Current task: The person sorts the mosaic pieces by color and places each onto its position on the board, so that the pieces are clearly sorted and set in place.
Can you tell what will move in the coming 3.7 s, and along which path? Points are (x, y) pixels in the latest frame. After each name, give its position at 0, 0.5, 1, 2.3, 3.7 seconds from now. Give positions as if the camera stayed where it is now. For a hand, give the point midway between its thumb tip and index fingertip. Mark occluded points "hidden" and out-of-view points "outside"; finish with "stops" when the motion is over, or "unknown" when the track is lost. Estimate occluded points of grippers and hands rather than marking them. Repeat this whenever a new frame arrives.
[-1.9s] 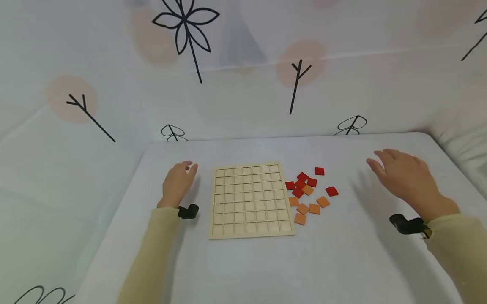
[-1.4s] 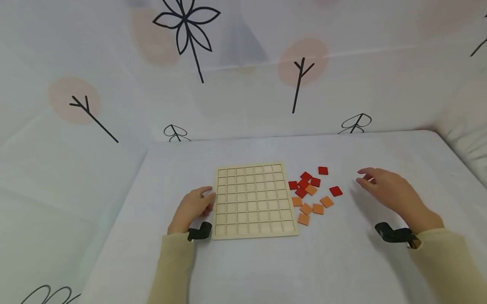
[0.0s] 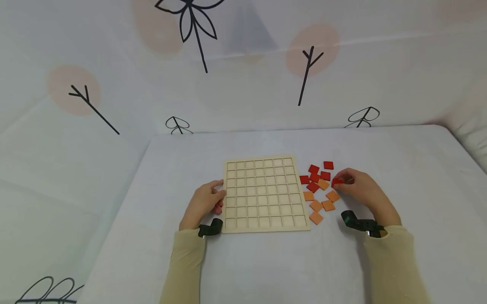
red square mosaic tile: (337, 182) (338, 177) (321, 170) (259, 186) (234, 190)
right hand: (343, 184) (346, 177) (328, 170) (266, 185) (242, 188)

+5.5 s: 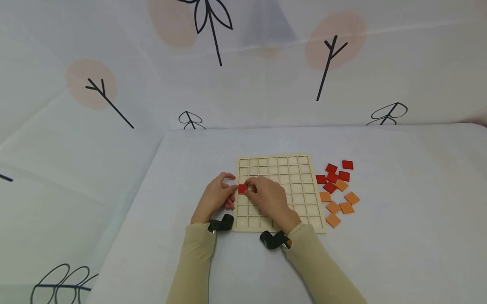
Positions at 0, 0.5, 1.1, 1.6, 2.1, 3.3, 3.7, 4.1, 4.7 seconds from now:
right hand: (252, 190) (252, 189) (252, 188) (260, 183) (285, 171) (353, 157) (353, 158) (356, 164) (359, 170)

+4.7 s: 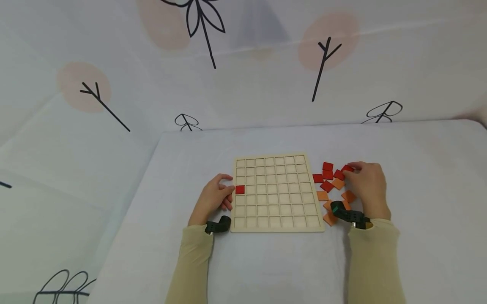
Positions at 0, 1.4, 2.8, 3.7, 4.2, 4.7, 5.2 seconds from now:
red square mosaic tile: (348, 169) (346, 168) (320, 165) (300, 172) (290, 176) (282, 178) (274, 180)
right hand: (355, 169) (358, 164) (325, 163) (305, 171) (297, 176) (288, 178) (281, 180)

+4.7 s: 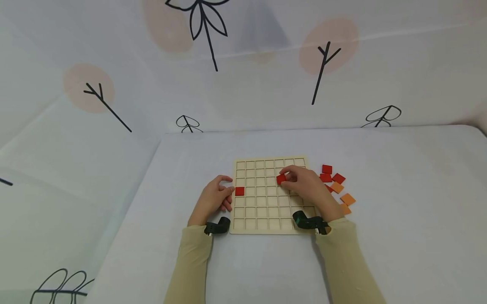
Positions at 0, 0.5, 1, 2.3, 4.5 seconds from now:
red square mosaic tile: (282, 180) (274, 181) (268, 183) (258, 187) (250, 192)
right hand: (288, 180) (280, 181) (275, 184) (265, 188) (259, 192)

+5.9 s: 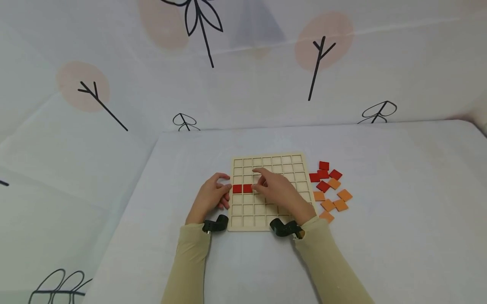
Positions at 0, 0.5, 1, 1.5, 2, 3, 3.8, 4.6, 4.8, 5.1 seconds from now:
right hand: (259, 179) (270, 171) (281, 171) (296, 167) (306, 165) (334, 164) (343, 172) (345, 171) (344, 171) (341, 167)

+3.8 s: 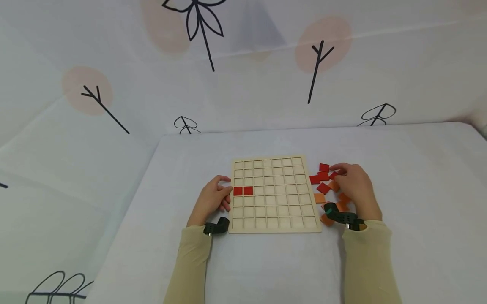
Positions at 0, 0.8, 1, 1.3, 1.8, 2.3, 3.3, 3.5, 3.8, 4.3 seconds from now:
red square mosaic tile: (334, 175) (336, 171) (335, 171) (334, 169) (331, 167) (318, 167) (297, 173) (294, 174) (288, 176) (281, 179)
right hand: (343, 174) (345, 173) (344, 173) (340, 169) (336, 165) (325, 163) (306, 172) (303, 173) (296, 175) (288, 179)

